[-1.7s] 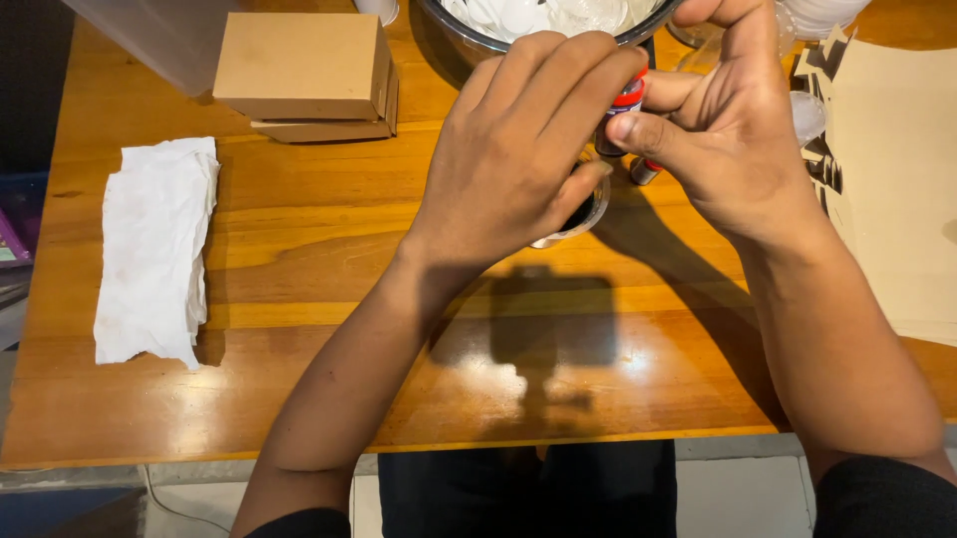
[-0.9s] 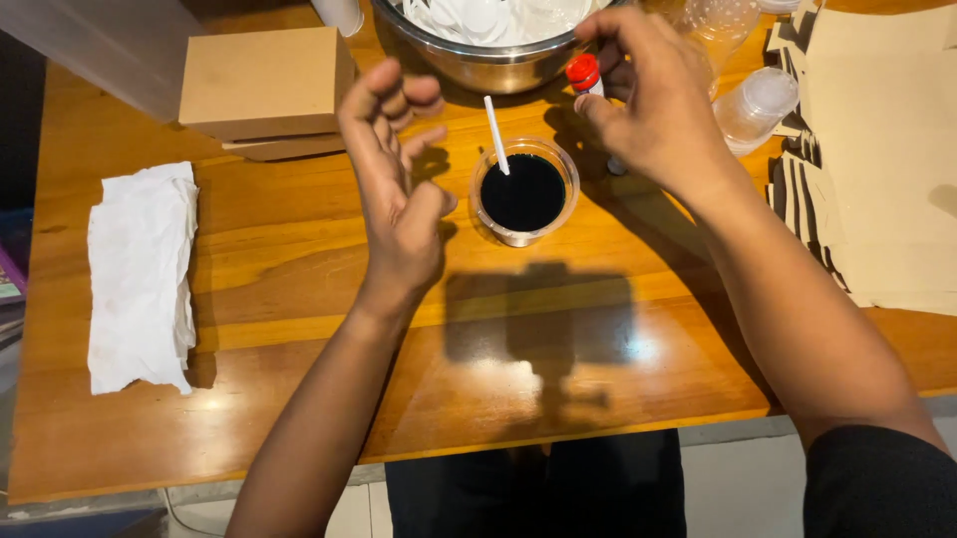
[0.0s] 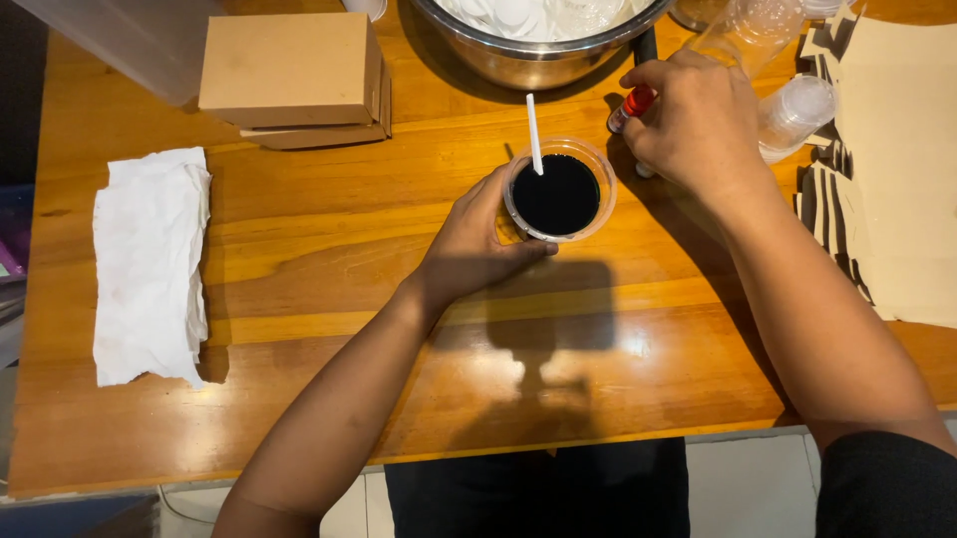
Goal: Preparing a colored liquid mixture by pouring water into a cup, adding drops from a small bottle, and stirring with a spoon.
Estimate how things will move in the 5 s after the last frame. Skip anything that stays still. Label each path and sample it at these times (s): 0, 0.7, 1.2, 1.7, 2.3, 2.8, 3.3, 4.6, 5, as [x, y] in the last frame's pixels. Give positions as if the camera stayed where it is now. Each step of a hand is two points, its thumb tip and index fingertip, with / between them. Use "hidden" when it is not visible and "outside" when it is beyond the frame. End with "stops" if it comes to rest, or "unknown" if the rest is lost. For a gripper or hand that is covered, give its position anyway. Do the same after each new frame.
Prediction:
small red-capped bottle with white label: [644, 167] [660, 141] [652, 135] stops
white plastic spoon: [534, 138] [534, 138] [534, 138] [554, 152] [594, 148] [559, 167] [563, 182] [556, 180] [567, 183]
left hand: [563, 244]/[541, 160] [559, 248]/[536, 159] [556, 252]/[539, 154] [555, 258]/[545, 155] [549, 261]/[540, 162] [549, 258]/[543, 163] [520, 254]/[541, 160] [494, 208]/[532, 177] [519, 219]/[533, 180]
right hand: [631, 121]/[632, 80] [647, 163]/[669, 136] [691, 57]/[722, 82] [544, 148]/[547, 129] [600, 103]/[617, 81] [551, 162]/[581, 152] [557, 182]/[551, 171] [547, 177]/[542, 164] [553, 180]/[547, 164]

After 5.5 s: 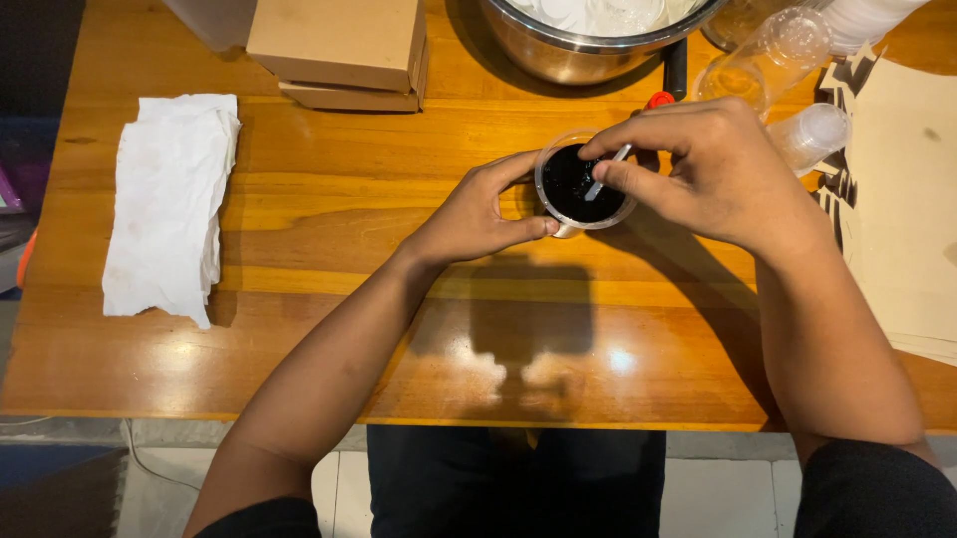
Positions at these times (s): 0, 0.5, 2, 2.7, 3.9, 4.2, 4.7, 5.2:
white plastic spoon: [606, 175] [617, 143] [603, 144] [594, 166] [599, 158] [594, 157] [597, 173] [593, 160]
right hand: [592, 171]/[587, 157] [615, 121]/[614, 111] [599, 131]/[597, 108] [583, 154]/[578, 136] [587, 150]/[577, 140] [585, 150]/[573, 141] [584, 164]/[570, 154] [587, 151]/[576, 138]

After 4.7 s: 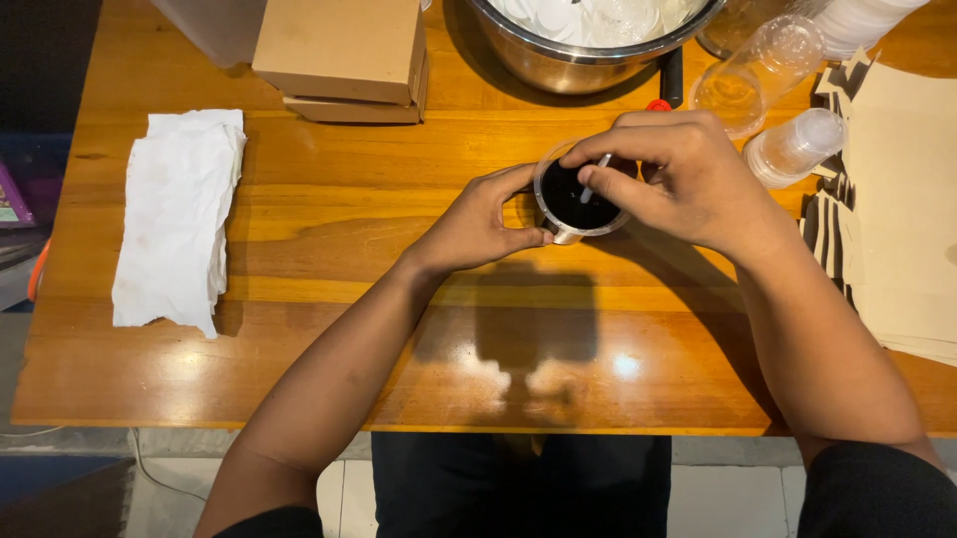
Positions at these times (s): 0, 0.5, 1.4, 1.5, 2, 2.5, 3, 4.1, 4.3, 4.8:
white plastic spoon: [594, 179] [589, 167] [654, 125] [657, 126] [651, 131] [645, 134] [652, 126] [624, 142] [613, 150] [637, 136]
right hand: [581, 171]/[567, 161] [583, 158]/[573, 145] [687, 71]/[691, 48] [692, 74]/[697, 53] [683, 81]/[689, 61] [670, 88]/[676, 68] [683, 84]/[689, 72] [639, 106]/[642, 84] [608, 133]/[607, 107] [656, 100]/[664, 87]

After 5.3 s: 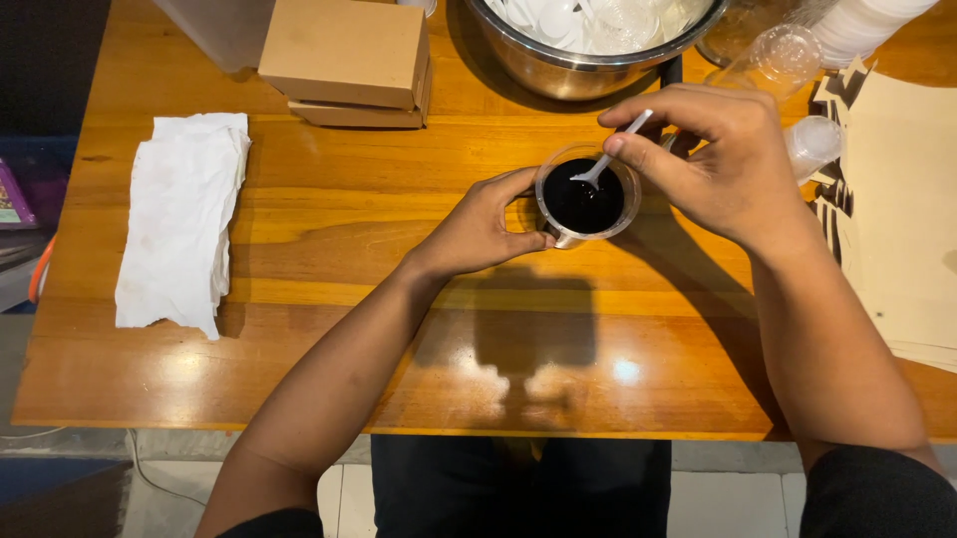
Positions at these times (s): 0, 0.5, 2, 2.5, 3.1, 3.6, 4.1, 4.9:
white plastic spoon: [609, 154] [645, 141] [587, 172] [582, 180] [600, 179] [584, 178] [599, 186] [586, 172]
right hand: [607, 138]/[610, 128] [663, 104]/[674, 95] [582, 164]/[583, 154] [577, 177]/[570, 161] [593, 168]/[580, 163] [581, 169]/[573, 159] [588, 171]/[574, 167] [582, 164]/[570, 155]

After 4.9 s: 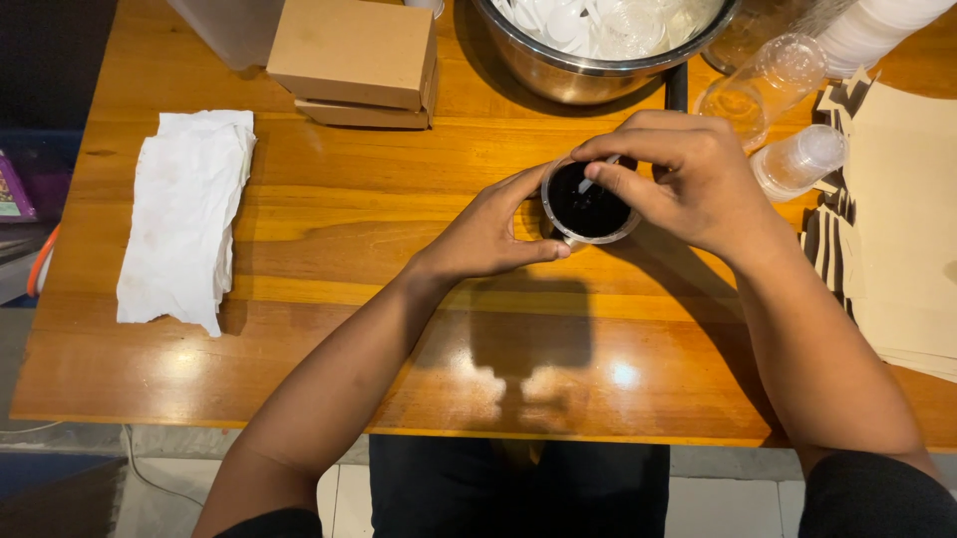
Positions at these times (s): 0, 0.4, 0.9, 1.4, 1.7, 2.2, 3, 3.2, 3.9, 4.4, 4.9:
white plastic spoon: [594, 176] [605, 184] [589, 186] [608, 181] [629, 155] [657, 144] [657, 150] [650, 157] [613, 184] [589, 191] [565, 228]
left hand: [571, 249]/[576, 160] [571, 247]/[576, 164] [571, 248]/[579, 171] [572, 248]/[577, 166] [572, 248]/[578, 166] [573, 247]/[582, 164] [572, 248]/[579, 169] [573, 248]/[579, 170] [565, 253]/[581, 171] [572, 263]/[578, 179] [583, 266]/[588, 171]
right hand: [589, 168]/[578, 159] [595, 173]/[582, 168] [584, 174]/[573, 158] [598, 165]/[585, 157] [637, 120]/[632, 100] [699, 84]/[701, 58] [688, 98]/[695, 77] [675, 116]/[681, 85] [607, 174]/[612, 151] [622, 169]/[609, 162] [557, 226]/[559, 225]

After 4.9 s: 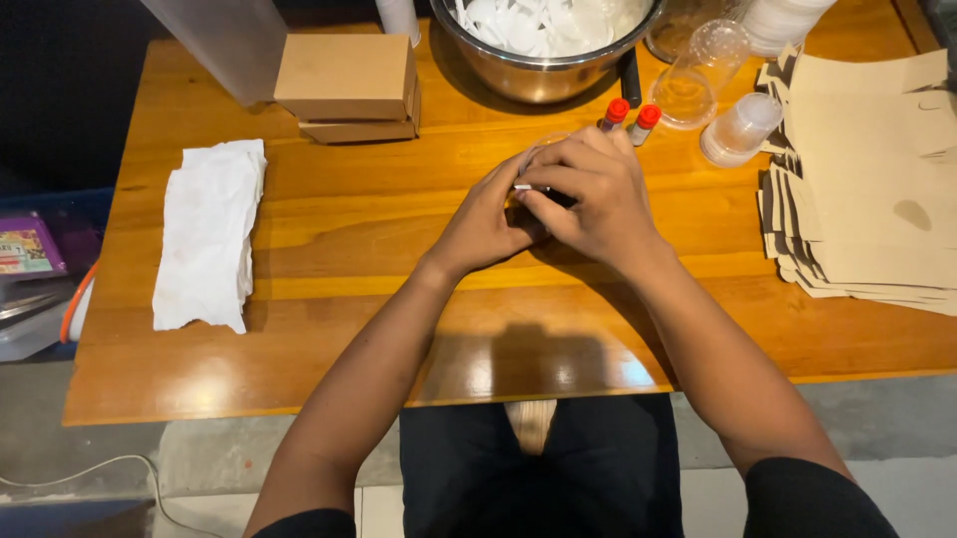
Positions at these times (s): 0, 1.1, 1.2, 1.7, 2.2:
white plastic spoon: [531, 187] [593, 155] [590, 162] [573, 159] [580, 161]
right hand: [523, 183]/[524, 182] [590, 154]/[585, 154] [585, 158]/[582, 153] [575, 156]/[570, 145] [581, 163]/[577, 156]

